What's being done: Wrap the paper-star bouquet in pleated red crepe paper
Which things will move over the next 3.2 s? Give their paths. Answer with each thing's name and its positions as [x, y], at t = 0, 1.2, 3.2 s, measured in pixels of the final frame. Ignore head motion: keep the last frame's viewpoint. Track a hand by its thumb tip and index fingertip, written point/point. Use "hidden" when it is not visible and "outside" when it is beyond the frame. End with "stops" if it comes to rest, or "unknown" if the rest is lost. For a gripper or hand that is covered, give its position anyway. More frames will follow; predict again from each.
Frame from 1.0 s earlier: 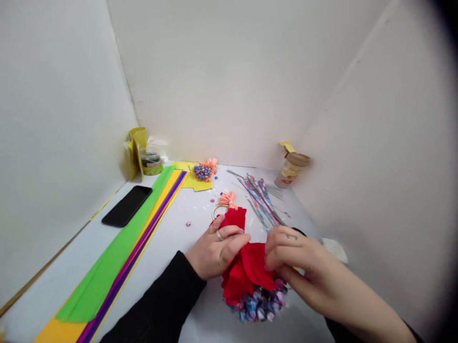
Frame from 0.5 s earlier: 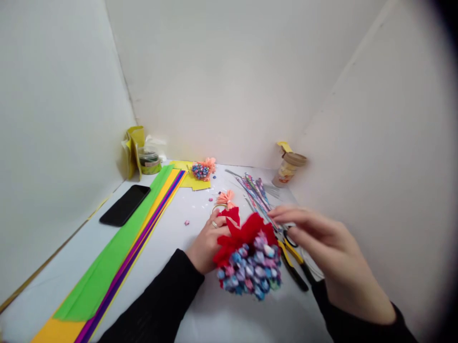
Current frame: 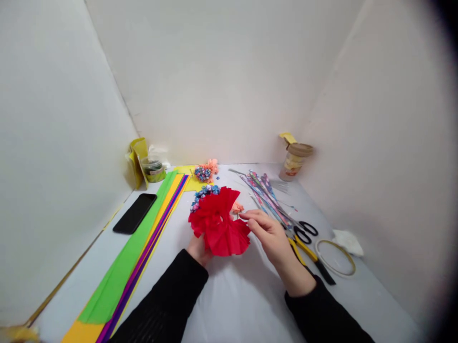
paper-star bouquet in red crepe paper: [218, 221] [237, 226] [236, 228]
left hand: [216, 218]/[237, 216] [233, 240]/[236, 233] [237, 232]/[232, 230]

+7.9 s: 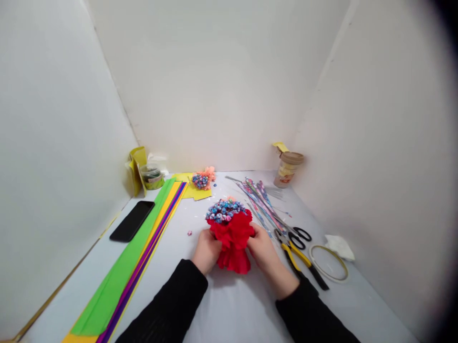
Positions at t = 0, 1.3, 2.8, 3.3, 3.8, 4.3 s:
paper-star bouquet in red crepe paper: [231, 233] [234, 244] [237, 248] [238, 253] [243, 263] [240, 262]
left hand: [235, 237]/[232, 240] [239, 245]/[232, 249] [222, 229]/[228, 227] unknown
right hand: [237, 234]/[237, 231] [235, 226]/[259, 203] unknown

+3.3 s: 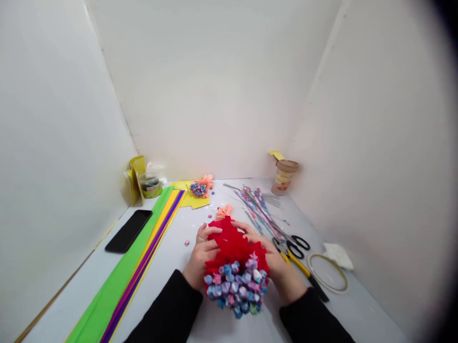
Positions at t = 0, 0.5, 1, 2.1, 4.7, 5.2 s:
paper-star bouquet in red crepe paper: [235, 263] [239, 273] [237, 273] [240, 278] [232, 252] [224, 239]
right hand: [242, 250]/[236, 245] [257, 261]/[253, 265] [257, 263]/[252, 274] [258, 280]/[253, 288] [237, 244]/[234, 230] [236, 240]/[240, 247]

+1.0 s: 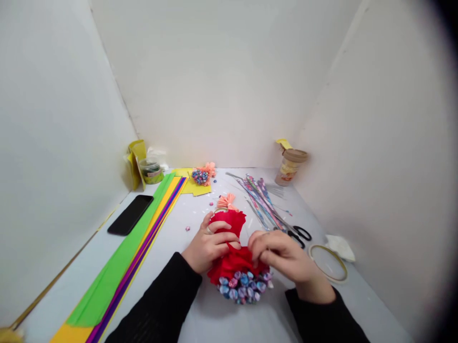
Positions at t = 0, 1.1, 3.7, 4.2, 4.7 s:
paper-star bouquet in red crepe paper: [238, 260] [241, 265] [233, 240] [225, 226] [231, 229]
left hand: [228, 249]/[242, 249] [234, 250]/[238, 254] [214, 232]/[223, 226] [225, 228]/[224, 240] [232, 230]/[233, 237]
right hand: [259, 252]/[254, 262] [260, 269]/[255, 276] [238, 232]/[236, 218] [237, 228]/[241, 235] [233, 228]/[235, 232]

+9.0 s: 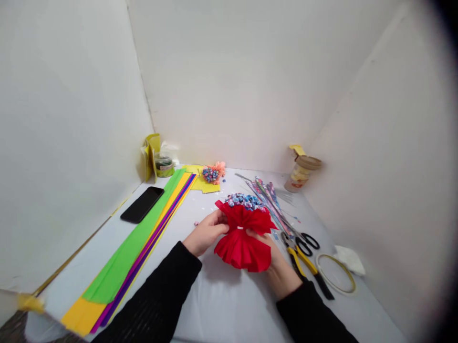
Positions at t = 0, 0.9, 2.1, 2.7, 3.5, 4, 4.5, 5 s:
paper-star bouquet in red crepe paper: [243, 230] [243, 227] [247, 229] [242, 227] [239, 229] [241, 230] [242, 230] [273, 229]
left hand: [232, 229]/[237, 217] [226, 223]/[227, 222] [233, 226]/[233, 232] [236, 231]/[235, 230] [241, 231]/[235, 228] [234, 233]/[235, 233] [233, 218]/[234, 220] [238, 242]/[251, 242]
right hand: [247, 230]/[244, 226] [244, 228]/[243, 224] [250, 230]/[248, 224] [243, 230]/[244, 228] [241, 230]/[240, 228] [239, 235]/[243, 232] [243, 231]/[244, 225] [266, 229]/[261, 221]

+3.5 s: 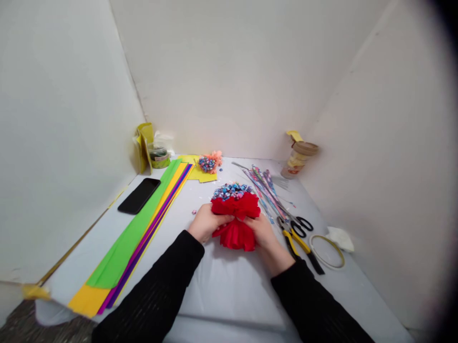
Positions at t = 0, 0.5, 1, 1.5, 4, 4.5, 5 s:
paper-star bouquet in red crepe paper: [235, 215] [237, 216] [239, 216] [268, 213] hidden [278, 228] [249, 231]
left hand: [238, 217]/[232, 215] [231, 220]/[232, 219] [228, 204]/[230, 207] [235, 227]/[247, 226] [253, 244]/[253, 247] [245, 230]/[245, 217] [224, 206]/[226, 209]
right hand: [238, 216]/[237, 214] [236, 221]/[240, 218] [239, 217]/[241, 212] [261, 213]/[257, 207] unknown

